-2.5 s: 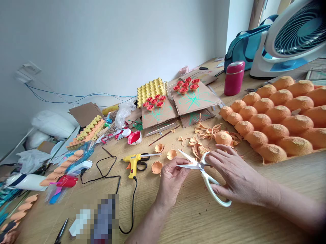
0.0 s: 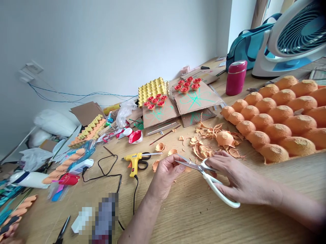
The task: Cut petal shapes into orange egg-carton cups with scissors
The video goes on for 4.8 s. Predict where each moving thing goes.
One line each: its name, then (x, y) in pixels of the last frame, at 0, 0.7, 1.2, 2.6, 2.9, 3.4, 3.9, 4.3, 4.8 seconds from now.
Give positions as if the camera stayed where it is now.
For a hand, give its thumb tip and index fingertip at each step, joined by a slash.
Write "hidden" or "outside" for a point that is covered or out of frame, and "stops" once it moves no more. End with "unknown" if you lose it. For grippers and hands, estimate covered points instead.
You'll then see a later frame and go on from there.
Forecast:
white-handled scissors: (207, 174) (207, 174) (208, 176) (210, 177) (211, 178) (211, 165) (210, 162) (214, 157) (209, 167)
orange egg-carton cup: (186, 166) (187, 166) (187, 167) (185, 167) (186, 168) (190, 170) (198, 180) (199, 167) (179, 157)
left hand: (187, 164)/(186, 162) (192, 167)/(190, 167) (192, 169)/(191, 167) (186, 165)/(186, 163) (185, 165)/(186, 164) (194, 170)/(189, 173) (206, 183)/(199, 170) (203, 173)/(196, 157) (184, 162)/(175, 149)
right hand: (206, 183)/(213, 181) (210, 185)/(212, 179) (209, 187)/(214, 183) (207, 187)/(216, 184) (208, 188)/(217, 187) (206, 175)/(213, 178) (203, 180)/(206, 174) (204, 176)/(207, 167) (208, 169)/(209, 184)

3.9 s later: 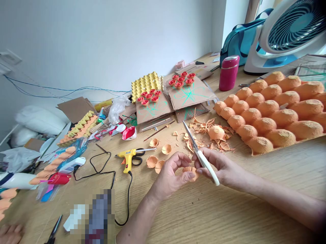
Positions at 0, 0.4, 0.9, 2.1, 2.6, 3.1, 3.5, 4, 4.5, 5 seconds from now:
white-handled scissors: (201, 156) (205, 151) (200, 160) (198, 169) (200, 170) (201, 170) (201, 171) (201, 172) (200, 170) (205, 148)
orange egg-carton cup: (190, 174) (191, 161) (172, 152) (174, 155) (177, 159) (177, 159) (176, 158) (173, 156) (168, 154) (189, 163)
left hand: (197, 176)/(191, 163) (194, 166)/(188, 151) (177, 156)/(168, 144) (179, 158)/(172, 150) (185, 161)/(177, 156) (185, 162)/(177, 157) (182, 161)/(173, 151) (177, 159)/(169, 150) (175, 158)/(167, 148) (196, 172)/(189, 156)
right hand: (194, 172)/(197, 167) (195, 169)/(198, 160) (199, 162)/(200, 176) (195, 178)/(200, 178) (196, 182)/(201, 178) (197, 180)/(202, 179) (198, 181)/(204, 180) (197, 181)/(205, 183) (196, 177)/(207, 182) (197, 166)/(196, 158)

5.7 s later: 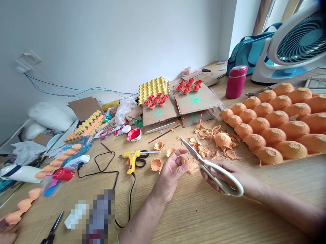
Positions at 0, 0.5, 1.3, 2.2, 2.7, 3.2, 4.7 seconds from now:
white-handled scissors: (207, 165) (206, 166) (205, 167) (204, 169) (204, 170) (204, 171) (205, 176)
orange egg-carton cup: (189, 166) (194, 168) (179, 157) (182, 161) (183, 162) (184, 163) (183, 166)
left hand: (191, 165)/(188, 154) (194, 167)/(195, 160) (182, 157)/(180, 156) (188, 161)/(186, 160) (189, 162)/(187, 161) (191, 164)/(190, 163) (191, 170)/(190, 168)

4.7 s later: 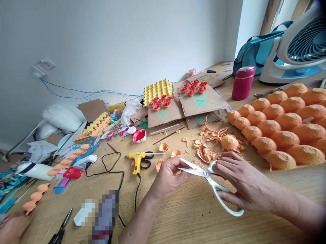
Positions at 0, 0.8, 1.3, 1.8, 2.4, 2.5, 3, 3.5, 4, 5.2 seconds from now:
white-handled scissors: (212, 179) (212, 170) (214, 177) (214, 171) (213, 165) (214, 165) (219, 158) (219, 160) (213, 173) (215, 180)
orange egg-carton cup: (188, 168) (189, 167) (190, 168) (199, 176) (207, 185) (208, 184) (206, 175) (204, 170) (185, 159) (191, 166)
left hand: (198, 172)/(196, 171) (193, 167)/(187, 166) (194, 168)/(193, 163) (204, 177)/(202, 171) (209, 186)/(206, 175) (208, 186)/(206, 175) (212, 188)/(208, 169) (212, 179)/(203, 161) (192, 165)/(184, 152) (198, 170)/(191, 164)
right hand: (214, 189)/(211, 180) (216, 177)/(222, 183) (214, 187)/(217, 195) unknown

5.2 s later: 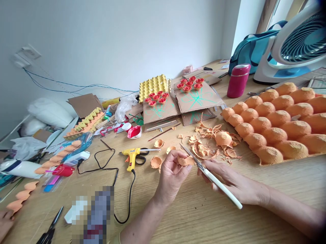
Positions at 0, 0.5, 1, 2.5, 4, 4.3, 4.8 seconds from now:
white-handled scissors: (208, 175) (209, 175) (209, 176) (208, 175) (208, 163) (205, 167) (204, 166)
left hand: (193, 165)/(185, 159) (193, 165)/(185, 159) (192, 165)/(184, 155) (185, 162)/(177, 149) (188, 160)/(187, 157) (184, 156)/(183, 155) (187, 158)/(186, 156)
right hand: (206, 188)/(205, 182) (205, 187)/(205, 183) (206, 186)/(206, 184) (204, 179)/(213, 185) (206, 171)/(211, 172) (204, 174)/(213, 173) (205, 174)/(211, 171)

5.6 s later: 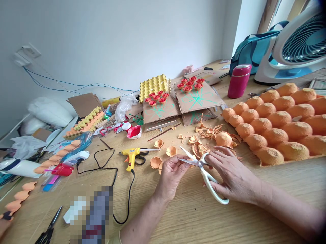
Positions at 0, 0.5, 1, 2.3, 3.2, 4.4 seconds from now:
white-handled scissors: (205, 170) (206, 171) (207, 174) (208, 162) (207, 163) (207, 172)
orange egg-carton cup: (185, 162) (186, 163) (187, 163) (190, 166) (200, 178) (181, 155)
left hand: (192, 163)/(191, 159) (192, 164)/(193, 160) (191, 164)/(192, 164) (189, 163)/(192, 163) (200, 175)/(200, 162) (186, 160)/(178, 148)
right hand: (205, 179)/(209, 173) (207, 182)/(215, 177) (206, 183)/(215, 180) (205, 167)/(215, 173) (201, 177)/(202, 172) (201, 179)/(208, 181)

